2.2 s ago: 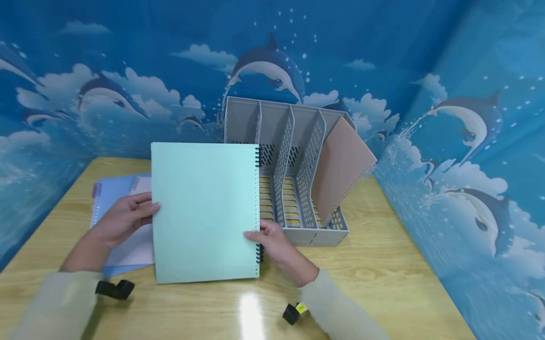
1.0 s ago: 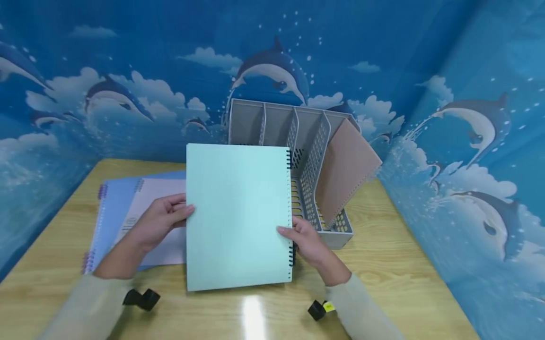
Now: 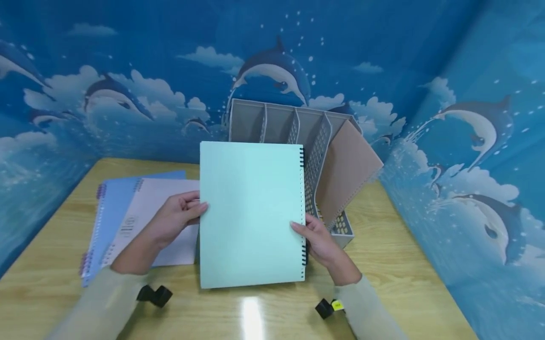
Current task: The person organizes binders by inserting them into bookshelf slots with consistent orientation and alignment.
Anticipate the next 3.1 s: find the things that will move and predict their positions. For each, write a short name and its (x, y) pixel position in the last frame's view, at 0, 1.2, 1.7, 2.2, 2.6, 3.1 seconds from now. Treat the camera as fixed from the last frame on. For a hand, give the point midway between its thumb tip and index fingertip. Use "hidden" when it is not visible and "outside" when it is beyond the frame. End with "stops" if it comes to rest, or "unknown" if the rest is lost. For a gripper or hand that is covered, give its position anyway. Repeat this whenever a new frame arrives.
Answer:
mint green spiral notebook: (252, 214) (274, 213) (285, 207) (289, 203) (302, 195) (329, 167)
left hand: (208, 198) (207, 184) (225, 190) (227, 191) (226, 194) (225, 195)
right hand: (287, 218) (302, 216) (312, 213) (316, 211) (328, 208) (344, 197)

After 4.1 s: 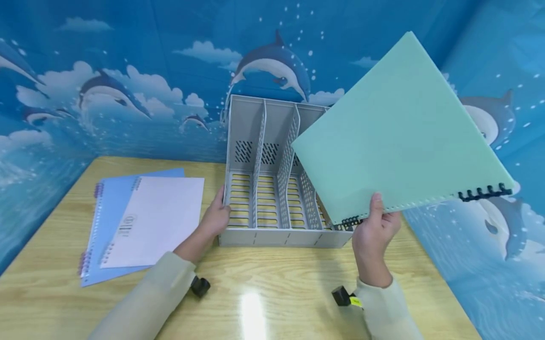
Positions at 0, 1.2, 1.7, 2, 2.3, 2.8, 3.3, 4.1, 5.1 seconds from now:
mint green spiral notebook: (394, 140) (379, 139) (358, 137) (351, 142) (346, 146) (337, 150) (331, 155) (326, 160) (325, 160)
right hand: (379, 188) (364, 180) (349, 174) (344, 173) (341, 173) (336, 174) (332, 179) (327, 182) (325, 182)

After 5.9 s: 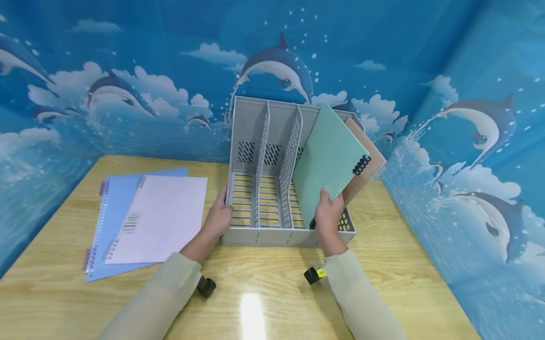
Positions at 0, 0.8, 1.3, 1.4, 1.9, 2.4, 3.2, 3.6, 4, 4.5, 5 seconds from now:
left hand: (228, 193) (228, 193) (230, 193) (230, 193) (231, 193) (231, 193) (228, 190) (223, 187) (211, 181) (193, 181) (186, 183)
right hand: (328, 181) (331, 177) (334, 179) (335, 179) (336, 180) (335, 179) (337, 180) (343, 183) (354, 189) (365, 189) (323, 200)

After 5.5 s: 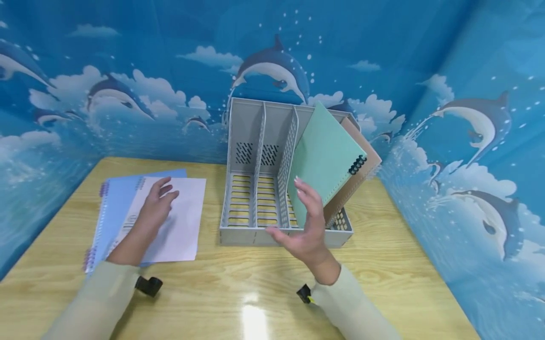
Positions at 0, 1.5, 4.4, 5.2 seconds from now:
left hand: (170, 183) (123, 184) unknown
right hand: (280, 210) (206, 236) (198, 228) (192, 231)

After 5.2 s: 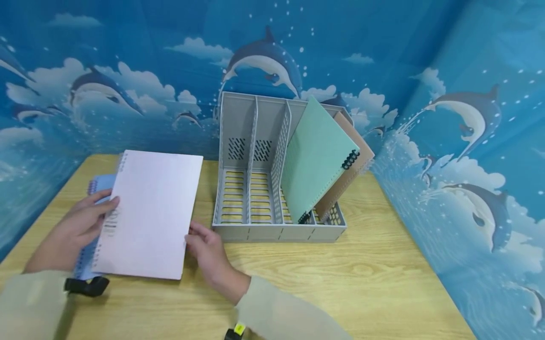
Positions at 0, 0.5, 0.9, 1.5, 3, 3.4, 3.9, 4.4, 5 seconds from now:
pale pink spiral notebook: (152, 214) (163, 209) (169, 205) (186, 206) (195, 177) (203, 169) (192, 160) (192, 157) (189, 156)
right hand: (184, 229) (194, 228) (205, 225) (232, 212) (244, 190) (240, 194) (241, 210) (283, 215) (343, 212)

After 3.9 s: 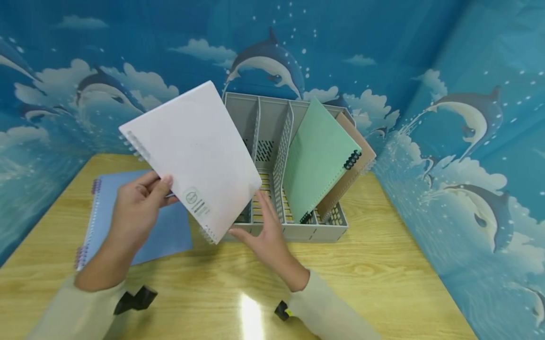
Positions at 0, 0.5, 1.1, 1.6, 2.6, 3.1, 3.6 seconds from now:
pale pink spiral notebook: (196, 159) (196, 157) (195, 155) (204, 150) (238, 140) (248, 143) (259, 144)
left hand: (173, 171) (172, 169) (168, 166) (177, 161) (217, 169) (232, 169) (246, 165)
right hand: (243, 209) (285, 214) (344, 212) (350, 207) (345, 210) stops

